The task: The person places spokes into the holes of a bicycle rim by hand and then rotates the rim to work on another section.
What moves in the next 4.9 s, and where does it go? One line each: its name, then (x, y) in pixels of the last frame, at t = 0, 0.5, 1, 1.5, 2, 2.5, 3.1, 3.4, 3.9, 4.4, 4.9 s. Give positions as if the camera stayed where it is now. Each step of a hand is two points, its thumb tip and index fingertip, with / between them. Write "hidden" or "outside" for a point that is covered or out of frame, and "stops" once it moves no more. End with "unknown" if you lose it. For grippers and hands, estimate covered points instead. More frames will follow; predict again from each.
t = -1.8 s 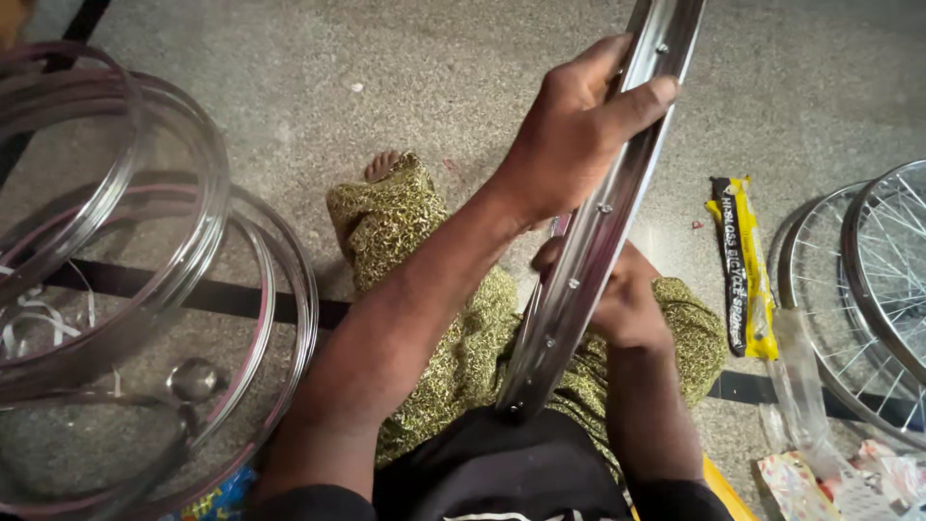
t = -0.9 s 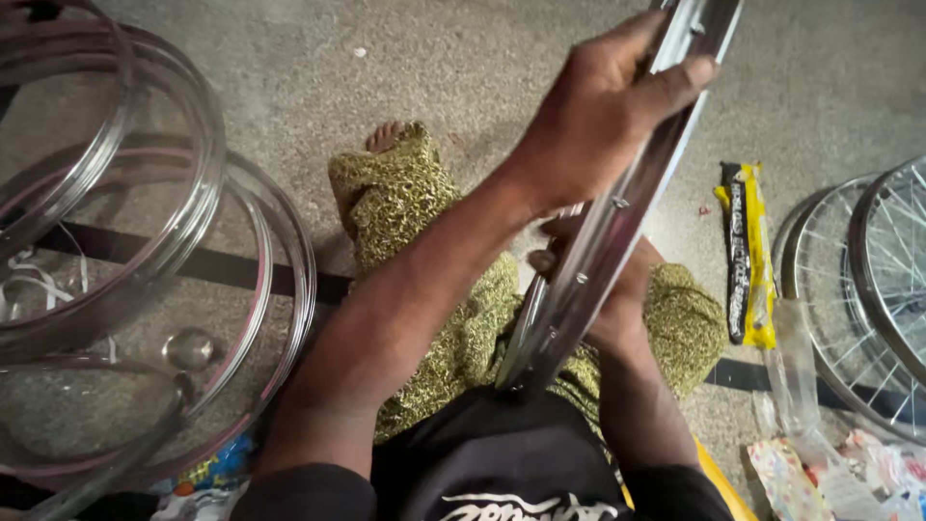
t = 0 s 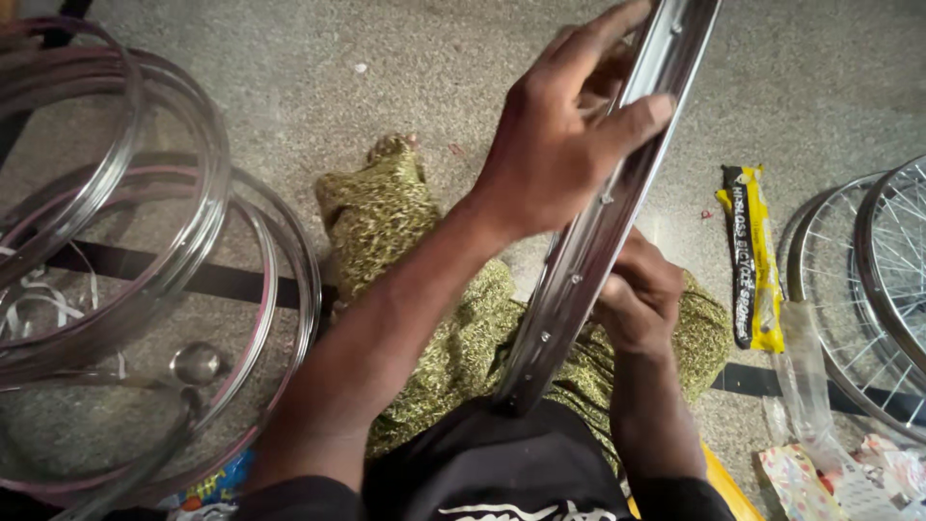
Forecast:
chrome spoked bicycle wheel: (608, 203) (601, 198) (603, 197) (605, 198) (604, 202) (605, 204) (605, 202) (602, 201) (633, 206) (574, 198) (590, 194)
left hand: (664, 102)/(642, 2) (670, 70)/(676, 2) (672, 69)/(683, 8) (673, 73)/(675, 19) (672, 85)/(678, 65) (667, 88)/(677, 47) (670, 85)/(670, 85) (659, 87)/(671, 69) (706, 81)/(703, 72) (627, 54)/(639, 17) (636, 61)/(646, 31)
right hand: (609, 284)/(590, 262) (581, 291)/(580, 253) (544, 249)/(568, 225) (601, 298)/(598, 282) (574, 301)/(584, 292) (572, 308)/(586, 295) (584, 305)/(589, 287) (550, 292)/(561, 263) (627, 223)/(635, 213) (557, 256)/(574, 228) (568, 276)/(576, 255)

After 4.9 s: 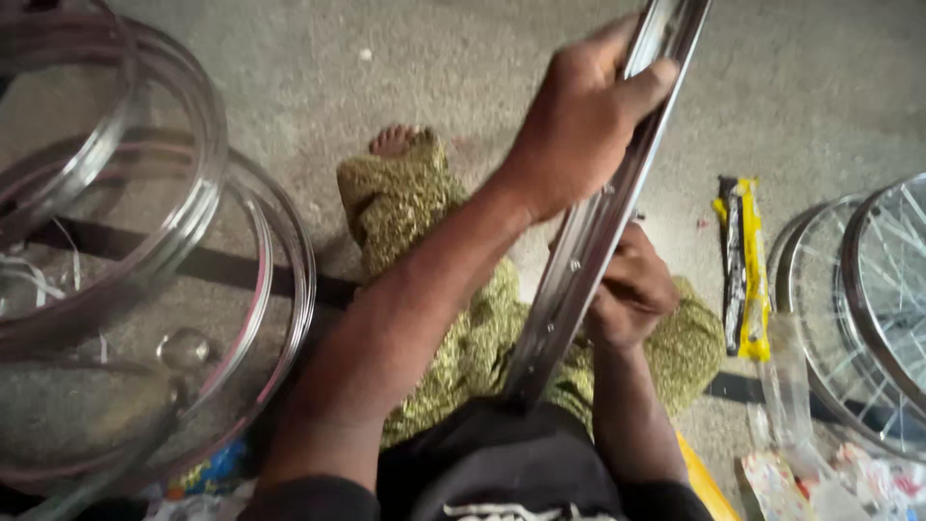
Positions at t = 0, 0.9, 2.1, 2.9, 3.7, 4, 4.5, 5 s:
chrome spoked bicycle wheel: (606, 200) (613, 205) (615, 202) (618, 204) (620, 209) (621, 207) (612, 209) (624, 210)
left hand: (660, 70)/(668, 41) (679, 80)/(693, 63) (687, 69)/(691, 9) (688, 80)/(701, 58) (691, 87)/(699, 42) (692, 83)/(705, 42) (682, 79)/(700, 49) (691, 91)/(700, 56)
right hand: (581, 281)/(590, 260) (560, 287)/(573, 265) (614, 296)/(614, 286) (556, 311)/(570, 277) (580, 317)/(583, 300) (553, 293)/(572, 282) (550, 302)/(572, 277) (584, 324)/(592, 308)

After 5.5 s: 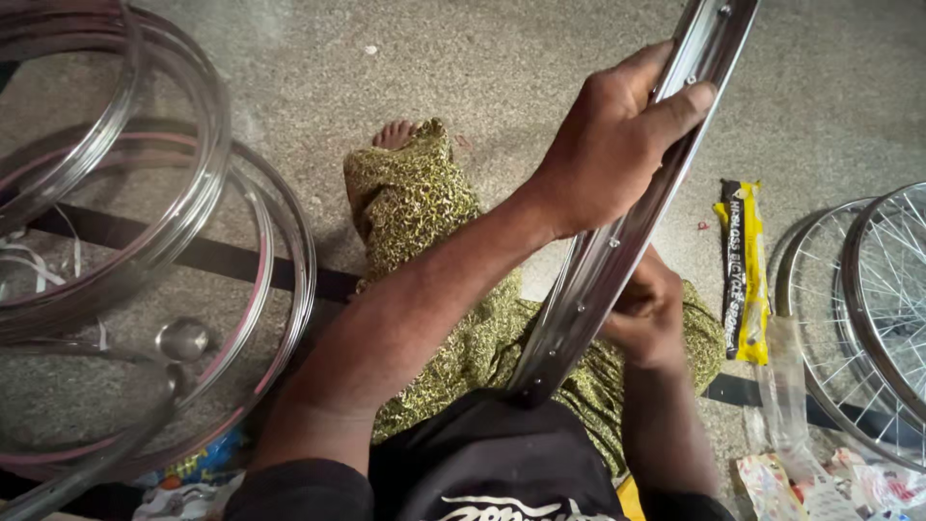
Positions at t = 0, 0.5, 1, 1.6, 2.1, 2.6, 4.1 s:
chrome spoked bicycle wheel: (631, 210) (623, 204) (626, 207) (635, 213) (652, 212) (654, 204) (645, 196)
left hand: (697, 93)/(711, 64) (687, 113)/(696, 87) (692, 102)/(701, 65) (710, 104)/(718, 71) (710, 135)/(714, 101) (715, 145)/(715, 123) (704, 123)/(703, 122)
right hand: (587, 318)/(585, 293) (599, 264)/(598, 252) (620, 270)/(600, 250) (615, 306)/(601, 292) (559, 323)/(571, 299) (583, 287)/(584, 278) (564, 313)/(576, 294)

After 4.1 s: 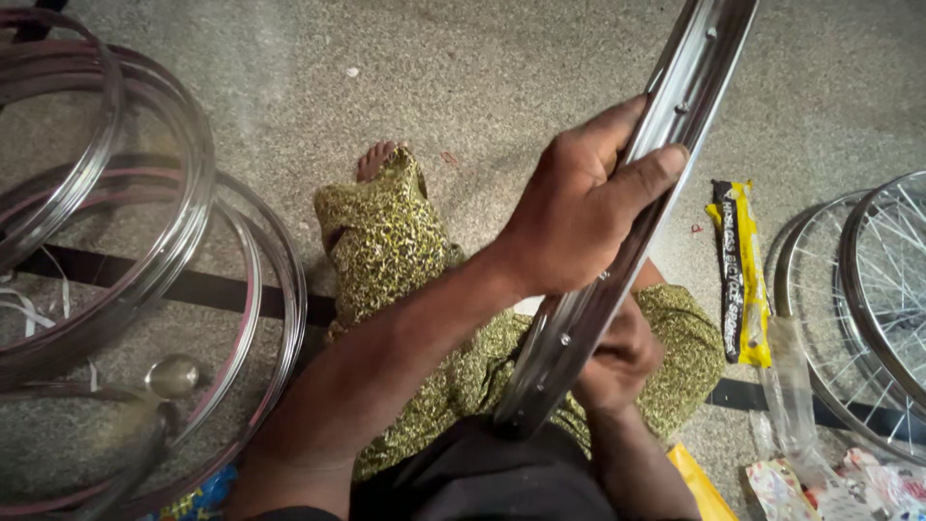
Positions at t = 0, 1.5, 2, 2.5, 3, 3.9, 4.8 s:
chrome spoked bicycle wheel: (629, 224) (612, 224) (609, 230) (607, 228) (609, 225) (612, 228) (620, 227)
left hand: (682, 156)/(684, 149) (669, 125)/(669, 90) (661, 143)/(665, 83) (658, 134)/(663, 80) (653, 134)/(651, 79) (658, 137)/(665, 91) (658, 171)/(671, 123)
right hand: (556, 342)/(567, 321) (618, 283)/(603, 260) (556, 304)/(572, 277) (550, 285)/(566, 282) (558, 290)/(580, 264) (581, 329)/(590, 301) (582, 330)/(586, 311)

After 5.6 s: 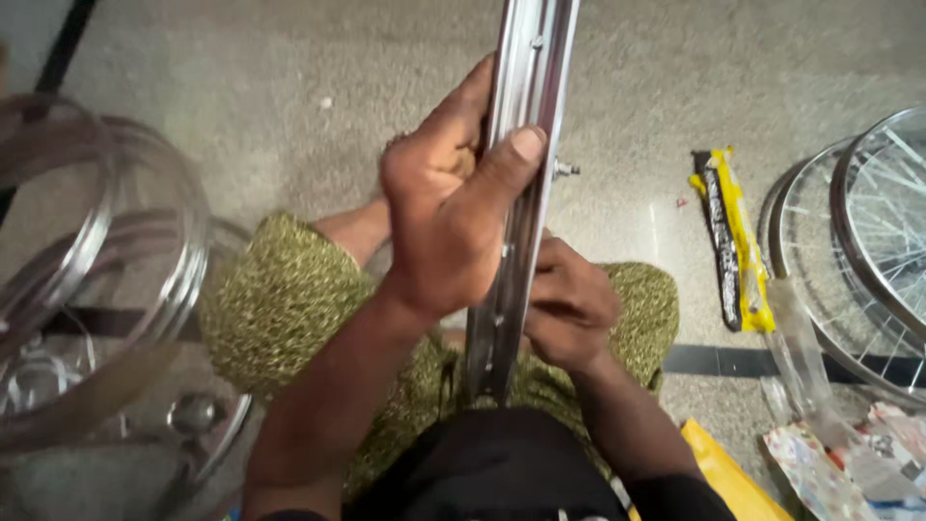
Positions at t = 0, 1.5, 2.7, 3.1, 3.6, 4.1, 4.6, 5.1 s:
chrome spoked bicycle wheel: (518, 188) (590, 106) (586, 42) (589, 43) (608, 71) (553, 113) (544, 122) (548, 111)
small metal spoke wrench: hidden (641, 51) (582, 95) (591, 122) (579, 134) (563, 150) hidden hidden
left hand: (532, 144)/(529, 72) outside (545, 54)/(548, 7) (581, 127)/(545, 24) (603, 165)/(557, 58) (530, 231)/(483, 139) (510, 222)/(457, 120) (527, 241)/(476, 136)
right hand: (507, 308)/(513, 289) (632, 53)/(636, 51) (573, 106)/(576, 91) (577, 126)/(580, 104) (576, 165)/(586, 137) (560, 178)/(561, 154) (514, 182)/(494, 171) (525, 215)/(517, 185)

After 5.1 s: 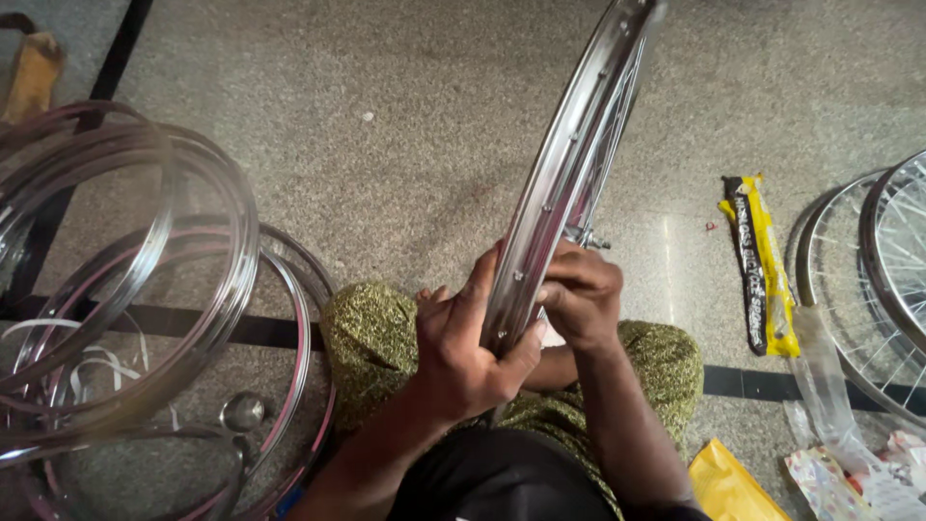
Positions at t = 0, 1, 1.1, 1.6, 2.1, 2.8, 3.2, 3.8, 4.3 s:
chrome spoked bicycle wheel: (557, 210) (563, 210) (569, 216) (588, 202) (595, 194) (628, 195) (633, 192) (636, 189) (584, 202)
left hand: (533, 325)/(492, 239) (553, 322)/(504, 238) (558, 326)/(510, 240) (577, 324)/(528, 233) (593, 317)/(540, 227) (630, 320)/(583, 224) (633, 320)/(584, 224) (621, 273)/(597, 199) (552, 259)/(556, 200)
right hand: (534, 292)/(529, 265) (519, 295)/(525, 247) (547, 295)/(555, 260) (564, 299)/(577, 274) (573, 297)/(578, 274) (625, 300)/(611, 258) (609, 283)/(625, 255) (608, 262)/(597, 238) (556, 291)/(559, 266)

